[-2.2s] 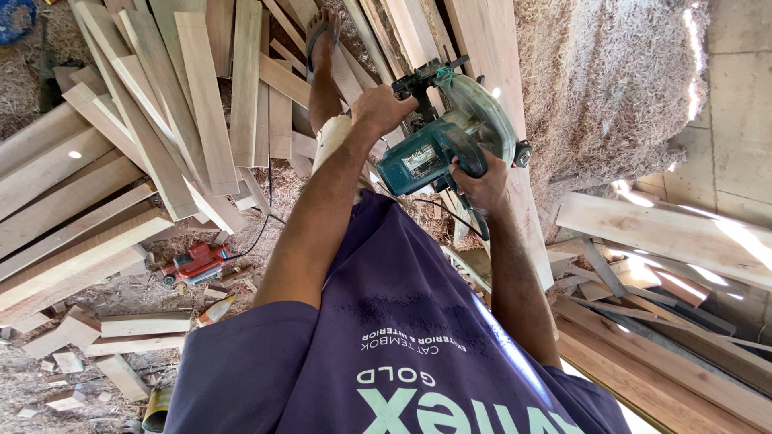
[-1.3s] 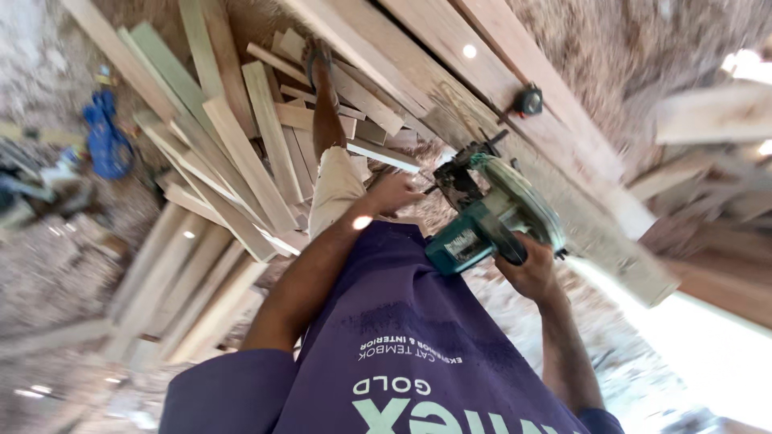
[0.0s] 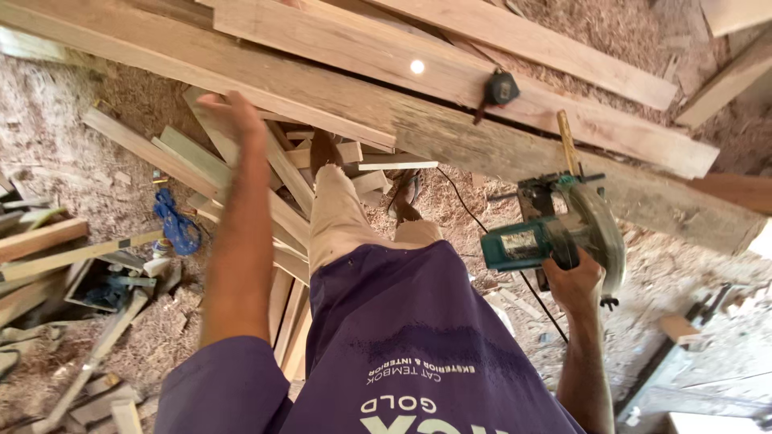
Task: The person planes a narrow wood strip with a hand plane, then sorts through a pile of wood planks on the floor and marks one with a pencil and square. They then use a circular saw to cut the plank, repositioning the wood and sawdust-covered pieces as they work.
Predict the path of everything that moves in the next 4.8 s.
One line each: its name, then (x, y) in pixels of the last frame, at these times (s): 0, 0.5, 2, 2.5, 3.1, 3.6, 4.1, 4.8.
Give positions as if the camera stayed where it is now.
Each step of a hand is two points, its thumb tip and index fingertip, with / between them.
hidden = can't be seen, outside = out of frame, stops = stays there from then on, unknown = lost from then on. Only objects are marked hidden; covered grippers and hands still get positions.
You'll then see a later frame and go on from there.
teal circular saw: (558, 235) (560, 230) (546, 242) (530, 216) (495, 191) (442, 170) (467, 166) (470, 179)
long tan wood plank: (169, 70) (173, 74) (104, 29) (94, 17) (244, 52) stops
left hand: (234, 92)/(212, 88) (152, 36)/(121, 67) (335, 84)/(315, 60) (229, 61)/(244, 51) (287, 95)/(246, 60) (402, 148)/(349, 107) (413, 154)/(405, 145) (412, 174)/(392, 164)
right hand: (547, 255)/(552, 255) (546, 257)/(552, 254) (553, 241)/(556, 240) (529, 221)/(534, 218) (504, 237)/(513, 221) (455, 212)/(454, 198) (478, 214)/(475, 199) (482, 226)/(481, 209)

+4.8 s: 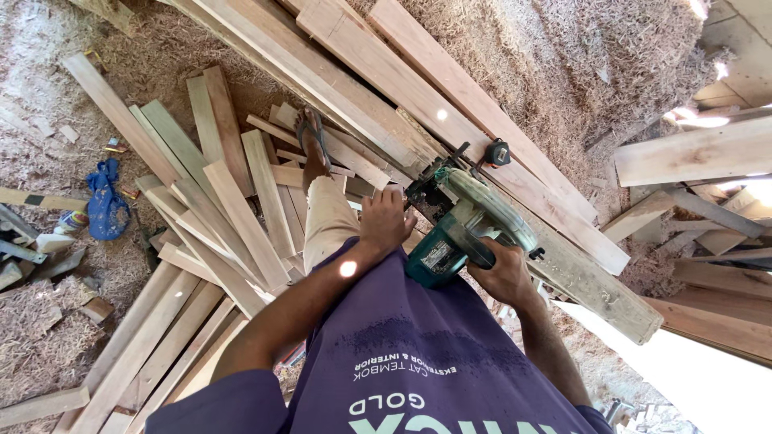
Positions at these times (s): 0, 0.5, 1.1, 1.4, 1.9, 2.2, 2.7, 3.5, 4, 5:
teal circular saw: (466, 224) (464, 218) (464, 216) (465, 216) (463, 215) (463, 216) (459, 214) (441, 200) (434, 185) (419, 162)
left hand: (413, 211)/(398, 198) (409, 206)/(401, 199) (409, 203)/(402, 196) (410, 201)/(400, 195) (423, 195)/(416, 196) (420, 196)/(408, 197) (410, 200)/(403, 184) (401, 176)/(371, 129) (397, 165)/(377, 123) (384, 142)/(369, 106)
right hand: (470, 263)/(471, 249) (468, 259)/(468, 244) (468, 258)/(469, 246) (469, 256)/(470, 245) (467, 255)/(468, 242) (467, 256)/(467, 242) (462, 251)/(463, 238) (448, 231)/(452, 223) (443, 217)/(450, 212) (426, 198)/(432, 195)

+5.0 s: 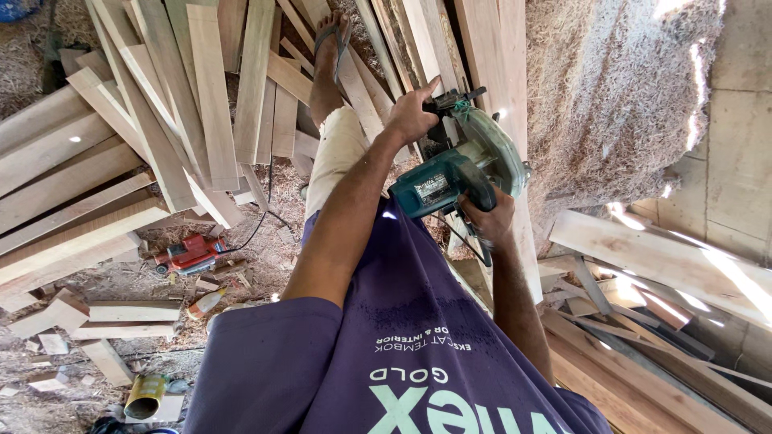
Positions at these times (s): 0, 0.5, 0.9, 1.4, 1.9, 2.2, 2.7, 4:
teal circular saw: (463, 159) (462, 152) (462, 149) (460, 166) (470, 271) (472, 293) (471, 294) (467, 303)
long tan wood plank: (422, 42) (422, 42) (422, 42) (422, 42) (422, 42) (422, 42) (422, 42) outside
left hand: (433, 119)/(438, 74) (432, 111)/(435, 65) (431, 107)/(435, 65) (432, 126)/(436, 84) (312, 147)/(313, 138) (271, 145)/(270, 137) (346, 72)/(333, 75) outside
right hand: (460, 198)/(465, 197) (459, 190)/(464, 190) (458, 186)/(463, 186) (462, 207)/(465, 201) (458, 303)/(465, 296) (457, 312)/(459, 308) (457, 306)/(458, 304) (455, 307)/(457, 313)

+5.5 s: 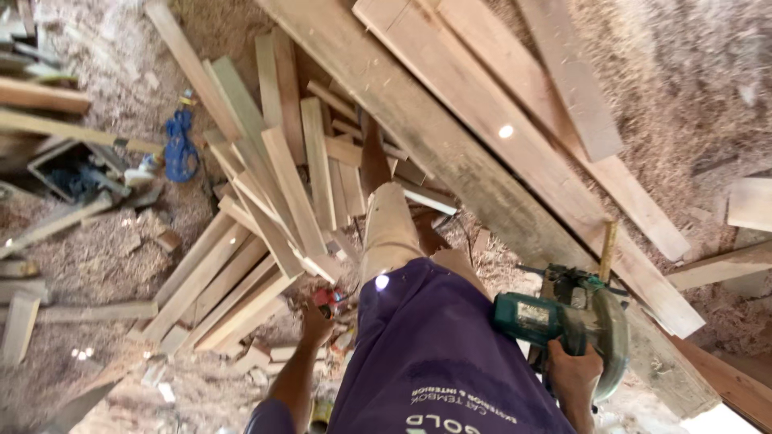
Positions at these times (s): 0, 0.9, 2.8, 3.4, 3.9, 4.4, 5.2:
teal circular saw: (569, 323) (550, 349) hidden (541, 290) (499, 235) (513, 219) (502, 193)
long pale wood plank with pencil marks: (516, 147) (526, 170) outside (385, 88) stops
left hand: (337, 307)/(311, 288) (513, 198)/(555, 172) (387, 97)/(399, 88) (418, 152)/(396, 110) (458, 191)/(434, 134) (468, 174)/(448, 118) (461, 150)/(459, 116)
right hand: (554, 340)/(558, 343) (535, 373)/(541, 371) unknown

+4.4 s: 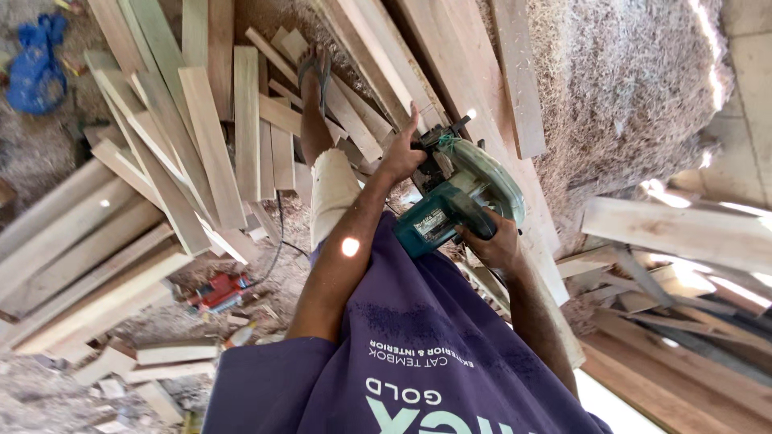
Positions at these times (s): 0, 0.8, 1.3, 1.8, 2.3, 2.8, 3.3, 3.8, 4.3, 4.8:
teal circular saw: (461, 197) (456, 172) (450, 161) (444, 152) (441, 147) (441, 150) (476, 232) (480, 242) (473, 255) (478, 272)
long pale wood plank with pencil marks: (380, 60) (380, 60) (380, 60) (380, 60) (380, 60) (380, 60) (380, 60) (380, 60) (380, 60) outside
left hand: (421, 154)/(411, 99) (419, 131)/(421, 99) (412, 120)/(414, 87) (410, 109)/(408, 76) (404, 106)/(407, 73) (406, 108)/(406, 77) (345, 169)/(343, 165) (251, 210)/(249, 204) (274, 105)/(273, 110) outside
right hand: (458, 228)/(466, 222) (453, 205)/(460, 197) (448, 193)/(455, 195) (439, 184)/(447, 185) (436, 181)/(444, 178) (441, 187)/(448, 184) (482, 269)/(485, 260) (471, 273)/(475, 263) (468, 288)/(465, 274) (475, 313)/(477, 293)

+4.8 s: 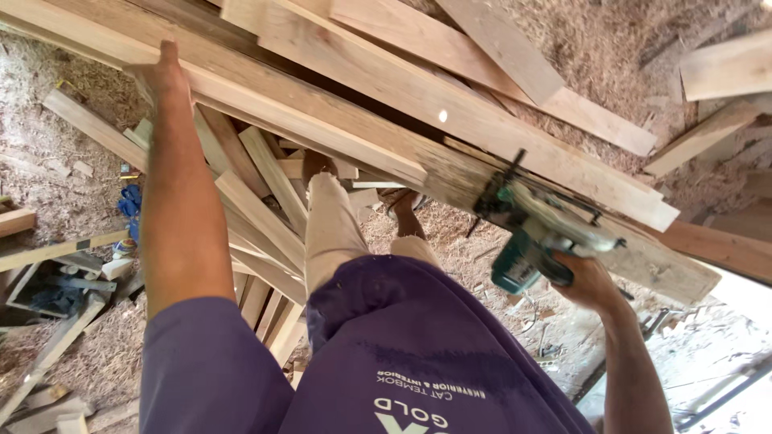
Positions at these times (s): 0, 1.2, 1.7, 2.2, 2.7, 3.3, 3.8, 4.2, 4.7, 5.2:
teal circular saw: (540, 235) (534, 212) (538, 209) (541, 207) (520, 224) (466, 214) (459, 200) (441, 195) (428, 189) (420, 186)
long pale wood plank with pencil marks: (181, 78) outside (194, 86) (104, 58) (270, 156) stops
left hand: (162, 39)/(127, 44) outside (301, 109)/(289, 80) (200, 59)/(197, 32) (380, 186)/(353, 165) (413, 189)/(374, 143) (410, 174)/(381, 130) (396, 166)/(383, 130) (385, 163)/(377, 130) (376, 155)/(367, 122)
right hand: (551, 282)/(547, 258) (531, 257)/(535, 221) unknown

